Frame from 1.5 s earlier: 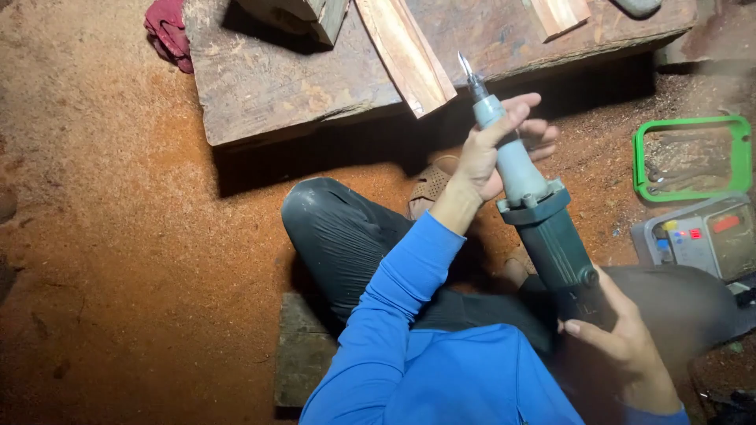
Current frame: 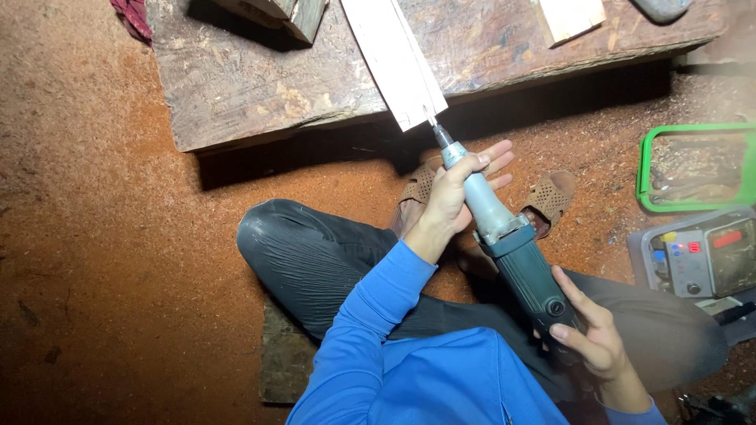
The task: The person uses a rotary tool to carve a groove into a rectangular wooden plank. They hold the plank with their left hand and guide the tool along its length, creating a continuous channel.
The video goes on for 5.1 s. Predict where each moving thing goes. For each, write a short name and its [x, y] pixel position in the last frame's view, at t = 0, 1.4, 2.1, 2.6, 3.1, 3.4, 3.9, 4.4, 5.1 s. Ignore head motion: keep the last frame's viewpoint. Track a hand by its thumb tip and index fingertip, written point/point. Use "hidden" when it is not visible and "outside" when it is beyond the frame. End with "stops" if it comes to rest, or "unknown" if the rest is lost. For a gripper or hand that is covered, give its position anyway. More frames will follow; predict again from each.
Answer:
teal and grey rotary grinder: [506, 236] [504, 237] [517, 240] [612, 235] [590, 236] [566, 240] [530, 223] stops
left hand: [487, 157]/[491, 157] [487, 157]/[498, 152] [521, 155]/[530, 157] [661, 126]/[673, 124] [623, 137]/[630, 135] [574, 154]/[579, 150] [512, 140]/[482, 106] [508, 138]/[473, 103] [499, 140]/[470, 107]
right hand: [553, 329]/[558, 268] [549, 327]/[554, 267] [540, 345]/[551, 254] [596, 361]/[661, 271] [584, 355]/[642, 271] [583, 352]/[617, 263] [556, 318]/[580, 243] [560, 316]/[577, 242] [561, 317]/[574, 240]

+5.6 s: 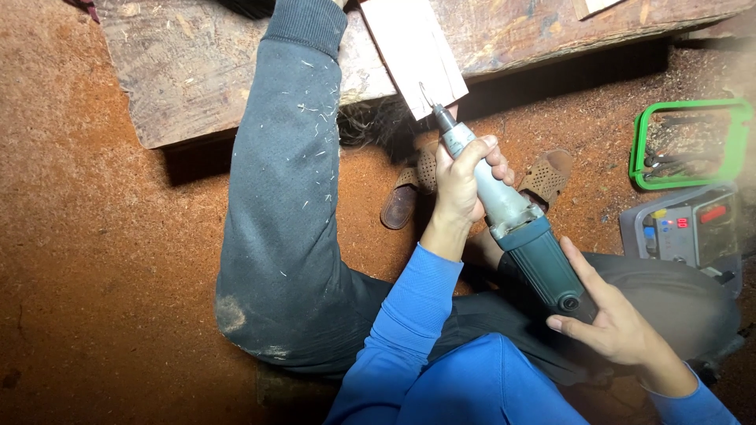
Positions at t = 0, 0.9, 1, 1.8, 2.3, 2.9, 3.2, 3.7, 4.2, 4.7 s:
teal and grey rotary grinder: [520, 227] [523, 224] [524, 223] [529, 231] [528, 233] [523, 231] [522, 227] [506, 232] stops
left hand: [494, 138]/[483, 142] [489, 137]/[457, 101] [489, 137]/[457, 101] [504, 141]/[473, 105] [501, 146]/[473, 108] [493, 142]/[465, 104] [502, 136]/[473, 99] [499, 140]/[470, 106] [495, 138]/[466, 103] [486, 139]/[459, 104]
right hand: [553, 322]/[567, 241] [562, 320]/[571, 237] [563, 321]/[572, 238] [559, 326]/[574, 247] [558, 326]/[572, 247] [557, 323]/[567, 243] [550, 322]/[566, 243] [518, 329]/[545, 254] [522, 326]/[545, 249] [528, 323]/[546, 244]

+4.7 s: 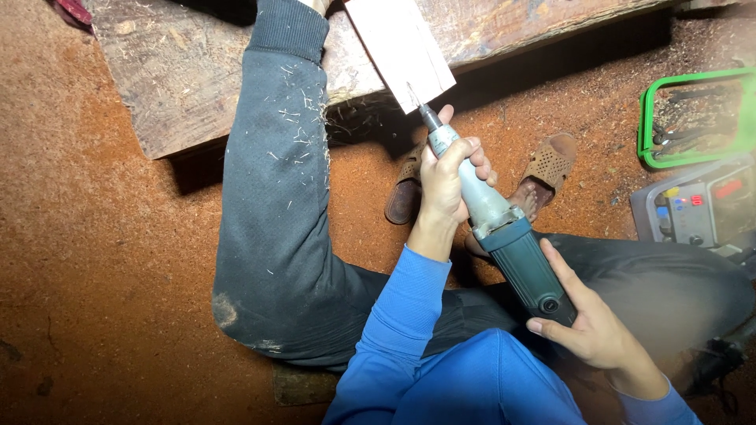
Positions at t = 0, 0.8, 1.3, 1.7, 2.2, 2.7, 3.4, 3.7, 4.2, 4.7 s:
teal and grey rotary grinder: [501, 228] [507, 227] [584, 257] [631, 260] [595, 239] [586, 219] [595, 209] [601, 209] [598, 216] [597, 218]
long pale marked wooden plank: [393, 37] [393, 37] [393, 37] [416, 2] [441, 42] stops
left hand: [476, 141]/[449, 107] [482, 136]/[461, 107] [439, 126]/[472, 118] [454, 78]/[473, 93] [567, 155]/[598, 139] [558, 112]/[571, 119] [559, 131]/[545, 140] [559, 133]/[548, 141] [572, 131]/[557, 140] [572, 132]/[555, 141]
right hand: [531, 323]/[546, 242] [536, 323]/[553, 241] [587, 327]/[568, 268] [636, 337]/[578, 269] [592, 304]/[608, 206] [611, 313]/[637, 226] [636, 297]/[641, 210] [646, 296]/[647, 209] [626, 310]/[645, 224] [626, 312]/[644, 226]

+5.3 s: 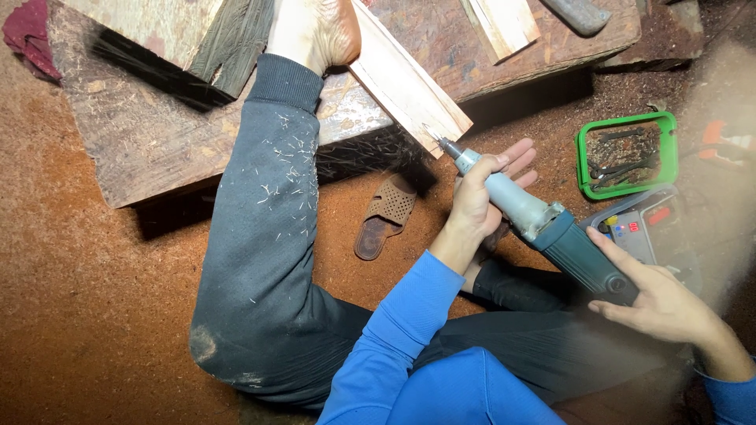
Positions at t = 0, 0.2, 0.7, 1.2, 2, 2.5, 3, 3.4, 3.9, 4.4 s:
left hand: [507, 159]/[502, 164] [511, 156]/[503, 164] [518, 153]/[510, 160] [513, 151]/[503, 126] [506, 153]/[485, 122] [504, 153]/[478, 120] [501, 153]/[475, 121] [503, 152]/[476, 121] [508, 150]/[479, 119] [511, 150]/[483, 121]
right hand: [595, 308]/[591, 227] [591, 310]/[590, 227] [577, 318]/[586, 238] [582, 315]/[588, 235] [589, 307]/[587, 225] [597, 301]/[591, 219] [602, 295]/[596, 216] [601, 297]/[596, 217] [574, 311]/[584, 231] [559, 323]/[578, 241]

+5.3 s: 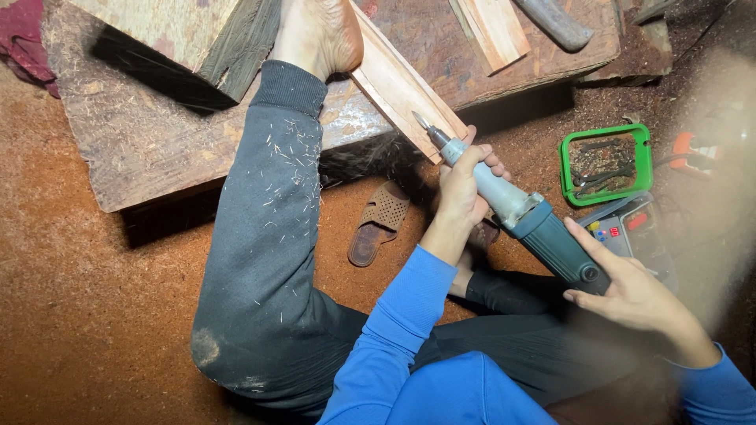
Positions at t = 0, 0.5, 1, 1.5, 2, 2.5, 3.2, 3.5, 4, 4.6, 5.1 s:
teal and grey rotary grinder: [527, 215] [531, 211] [524, 220] [522, 219] [524, 217] [525, 216] [525, 229] [525, 229] [528, 227] [526, 233] [528, 234]
left hand: [489, 148]/[471, 127] [487, 148]/[469, 128] [496, 148]/[472, 127] [497, 147]/[478, 133] [493, 147]/[474, 129] [487, 149]/[470, 131] [501, 156]/[475, 129] [498, 157]/[492, 159] [497, 157]/[486, 162] [501, 163]/[465, 131] [503, 164]/[467, 136]
right hand: [570, 297]/[567, 218] [580, 290]/[573, 213] [557, 308]/[567, 230] [552, 311]/[565, 231] [559, 304]/[565, 224] [571, 298]/[568, 219] [552, 320]/[564, 241] [559, 316]/[567, 237] [559, 312]/[566, 234] [556, 319]/[567, 243] [556, 321]/[567, 244]

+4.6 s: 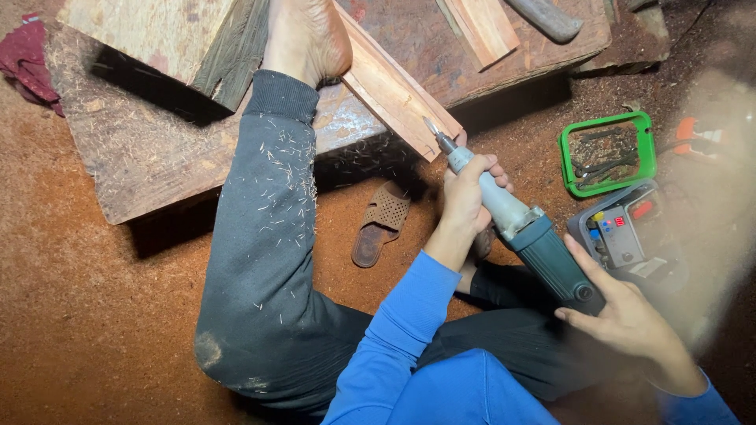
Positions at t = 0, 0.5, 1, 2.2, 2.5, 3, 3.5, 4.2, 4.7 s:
teal and grey rotary grinder: [526, 228] [527, 229] [526, 232] [528, 237] [527, 237] [529, 237] [529, 235] [527, 234] [539, 271]
left hand: [496, 160]/[460, 129] [498, 160]/[463, 134] [500, 161]/[465, 137] [498, 167]/[468, 144] [496, 169]/[469, 145] [502, 169]/[475, 144] [503, 167]/[477, 144] [495, 168]/[472, 144] [557, 188]/[562, 167]
right hand: [560, 313]/[568, 236] [561, 315]/[568, 238] [555, 319]/[567, 243] [559, 320]/[565, 246] [562, 320]/[566, 244] [559, 321]/[568, 247] [558, 320]/[568, 247] [566, 313]/[566, 241] [535, 356]/[569, 283]

